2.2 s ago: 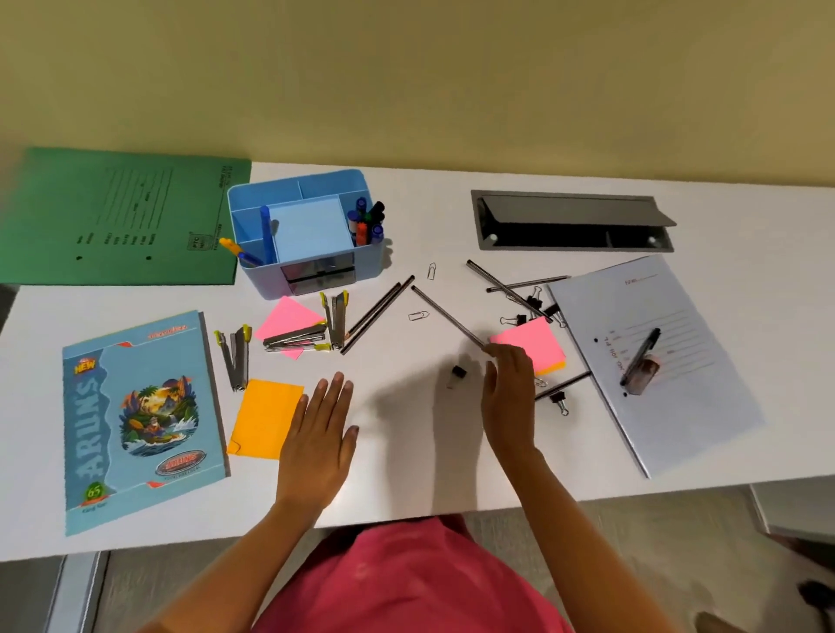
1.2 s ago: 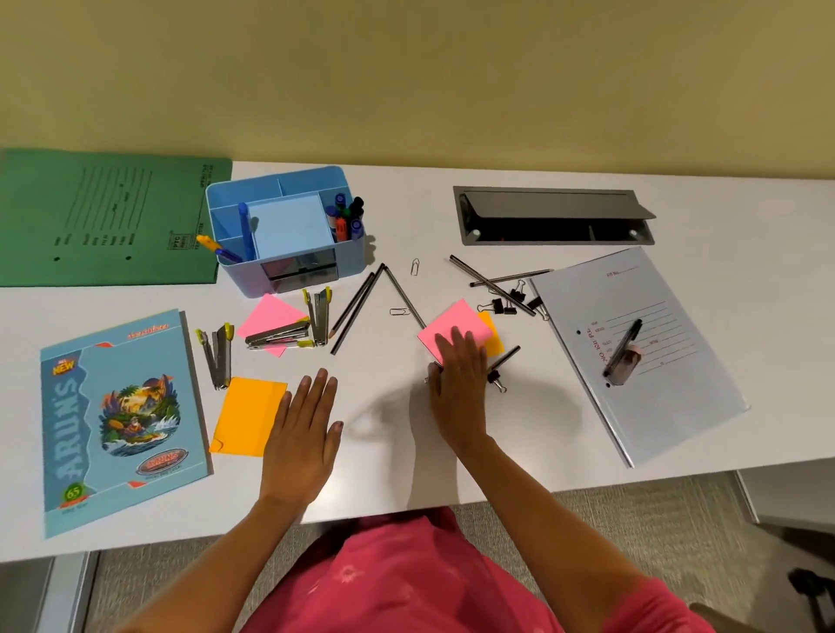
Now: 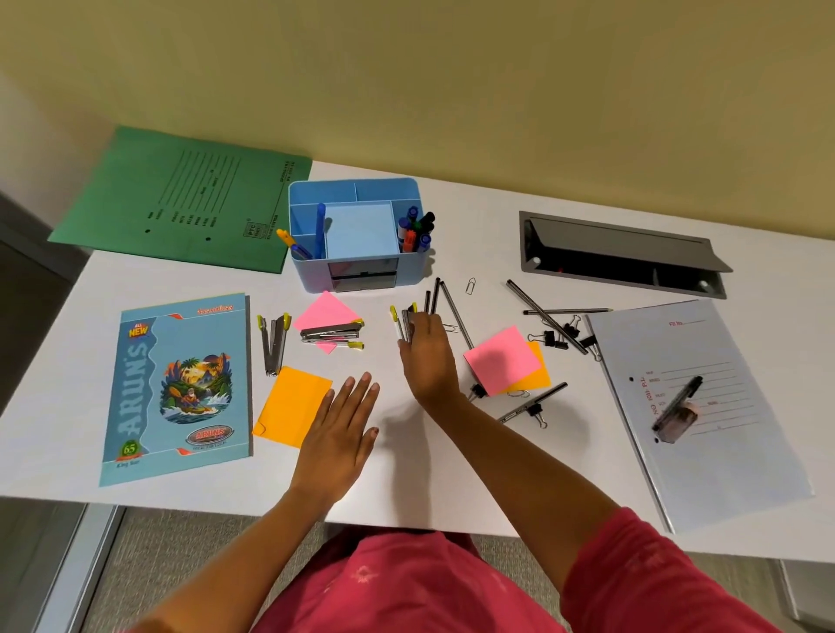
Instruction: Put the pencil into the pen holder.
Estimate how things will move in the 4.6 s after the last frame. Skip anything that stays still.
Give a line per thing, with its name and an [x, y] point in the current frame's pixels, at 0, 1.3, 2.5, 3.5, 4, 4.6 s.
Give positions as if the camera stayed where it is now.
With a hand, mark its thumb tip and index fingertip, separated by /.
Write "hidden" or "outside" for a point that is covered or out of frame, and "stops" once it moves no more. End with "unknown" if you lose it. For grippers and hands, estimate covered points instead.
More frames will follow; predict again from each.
yellow and silver stapler: [406, 322] [432, 261] [434, 215] stops
dark pencil: [434, 303] [446, 327] stops
dark pencil: [427, 305] [437, 333] stops
left hand: [374, 425]/[372, 387] [392, 285]/[400, 269] [351, 256]/[370, 249] [423, 182]/[428, 230] [398, 164]/[418, 193] [338, 265]/[366, 265]
right hand: [401, 343]/[412, 321] [422, 265]/[450, 245] [418, 221]/[429, 198] [426, 229]/[438, 207] [482, 268]/[497, 253] [536, 371]/[539, 359]

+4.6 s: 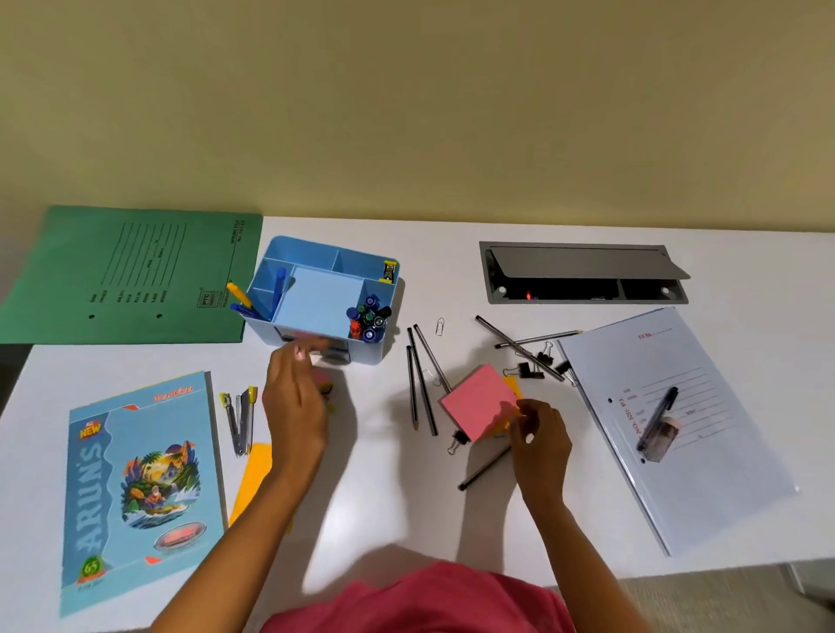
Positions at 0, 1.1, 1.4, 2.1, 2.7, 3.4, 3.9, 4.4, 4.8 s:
yellow and silver stapler: hidden [314, 412] [333, 418] [382, 245] [380, 272] stops
yellow and silver stapler: [240, 420] [240, 420] [240, 420] [240, 420] [240, 420] [240, 420] [243, 416] [261, 406] [319, 307]
left hand: [294, 353]/[325, 345] [297, 432]/[299, 416] [328, 428]/[326, 410] [290, 236]/[335, 243] [359, 206]/[383, 275] [320, 264]/[353, 276] [265, 435]/[226, 434] [249, 429]/[245, 422] [291, 322]/[283, 305]
right hand: [517, 417]/[518, 404] [424, 467]/[416, 450] [380, 449]/[385, 420] [364, 257]/[390, 229] [360, 280]/[379, 264] [395, 257]/[400, 241] [322, 374]/[321, 362] [292, 401]/[292, 354] [304, 315]/[312, 280]

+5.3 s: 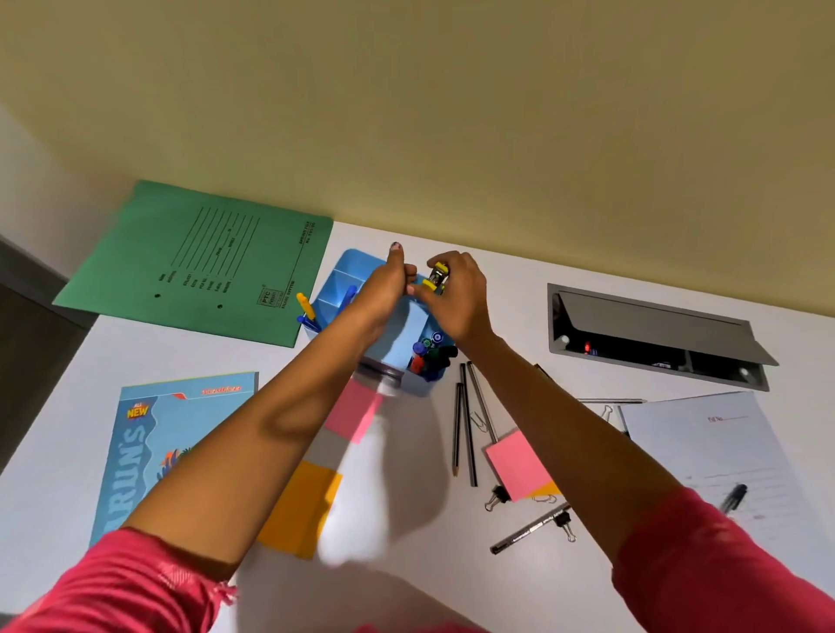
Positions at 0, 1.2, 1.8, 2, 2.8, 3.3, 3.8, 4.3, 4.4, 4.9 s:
yellow and silver stapler: [436, 278] [436, 299] stops
dark pencil: [483, 402] [483, 402] [487, 397] [490, 390] [458, 317] [475, 329] [452, 300] [362, 266] [361, 272] [361, 313]
blue pen: [347, 299] [347, 299] [347, 299] [347, 299] hidden hidden [320, 313] [316, 321] [315, 322] [346, 374]
left hand: [399, 246]/[425, 275] [418, 244]/[435, 271] [361, 407]/[384, 408] [366, 403]/[390, 409] [389, 318]/[403, 290] [328, 306]/[335, 315] [321, 305]/[326, 287] [317, 270]/[319, 263] [291, 274]/[312, 287] [270, 292]/[318, 323]
right hand: [410, 288]/[431, 265] [472, 314]/[477, 305] [494, 423]/[498, 425] [488, 420]/[498, 422] [475, 344]/[474, 347] [469, 330]/[460, 320] [464, 289]/[441, 295] [360, 249]/[365, 269] [359, 255]/[362, 270] [391, 255]/[400, 245]

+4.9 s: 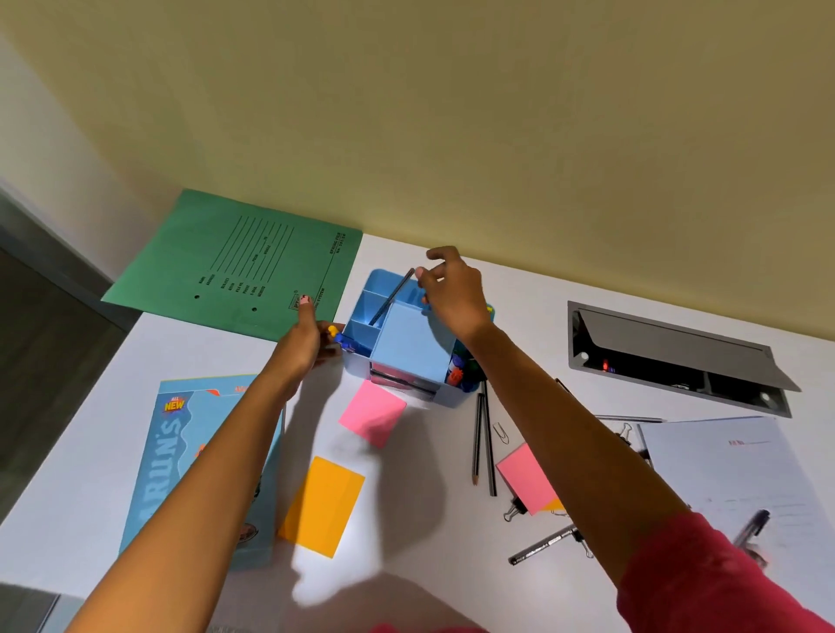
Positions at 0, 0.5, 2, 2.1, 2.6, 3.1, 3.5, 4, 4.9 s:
blue desk organizer: [415, 339] [429, 352] stops
dark pencil: [489, 439] [489, 439] [395, 334] [395, 330] [393, 321] stops
dark pencil: [478, 439] [478, 439] [478, 439] [478, 439] [478, 439] [481, 438] [510, 422] [536, 338] [399, 328]
left hand: [304, 297]/[347, 329] [306, 350]/[350, 368] [358, 355]/[359, 351] stops
right hand: [421, 266]/[428, 256] [549, 385]/[550, 386] [404, 314]/[406, 311] [392, 308]/[401, 305] [498, 328]/[495, 316] [479, 457]/[494, 462] [509, 454]/[514, 463] [566, 355]/[566, 353] [413, 325]/[409, 313]

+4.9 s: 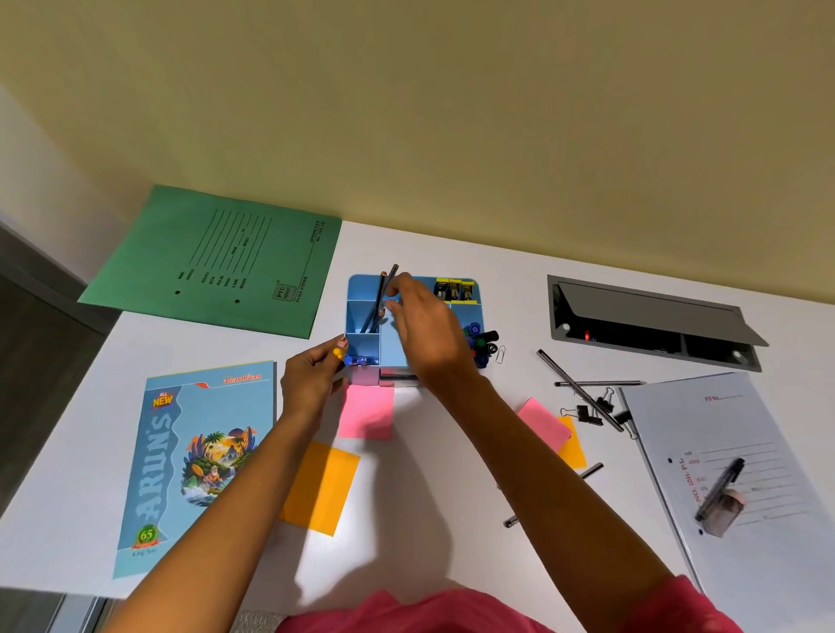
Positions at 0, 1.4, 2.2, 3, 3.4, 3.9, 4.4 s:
dark pencil: [581, 390] [570, 390] [537, 334] [383, 313] [374, 314] [374, 314] hidden
dark pencil: [600, 384] [600, 384] [600, 384] [600, 384] [600, 384] [590, 383] [568, 395]
right hand: [396, 302]/[392, 291] [592, 432]/[604, 416] [564, 344]/[565, 348] [412, 311]/[394, 286] [461, 280]/[458, 272] [594, 403]/[596, 383] [583, 425]/[581, 397]

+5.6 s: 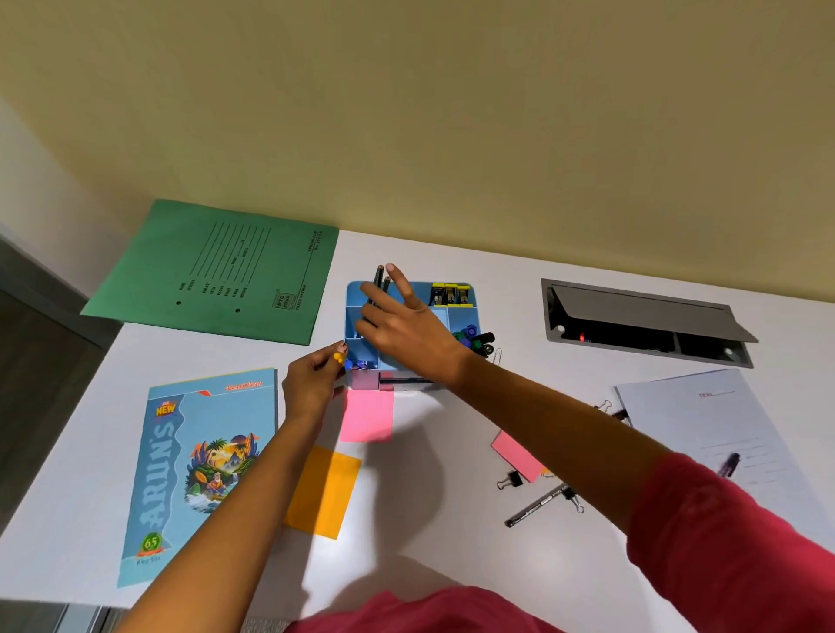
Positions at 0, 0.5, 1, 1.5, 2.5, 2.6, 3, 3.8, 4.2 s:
dark pencil: [544, 500] [544, 500] [556, 501] [526, 362] [382, 306] stops
left hand: [341, 346]/[339, 344] [338, 347]/[335, 343] [339, 350]/[336, 344] [339, 350]/[337, 344] [340, 347]/[336, 342] [341, 345]/[337, 341] [338, 348]/[335, 342] [325, 403]/[341, 401] [348, 460]/[367, 456]
right hand: [390, 305]/[387, 322] [534, 389]/[523, 380] [591, 466]/[592, 477] [550, 334]/[554, 337] [396, 303]/[400, 295] [410, 305]/[412, 297] [521, 405]/[519, 399] [560, 500]/[558, 492] [700, 504]/[714, 480]

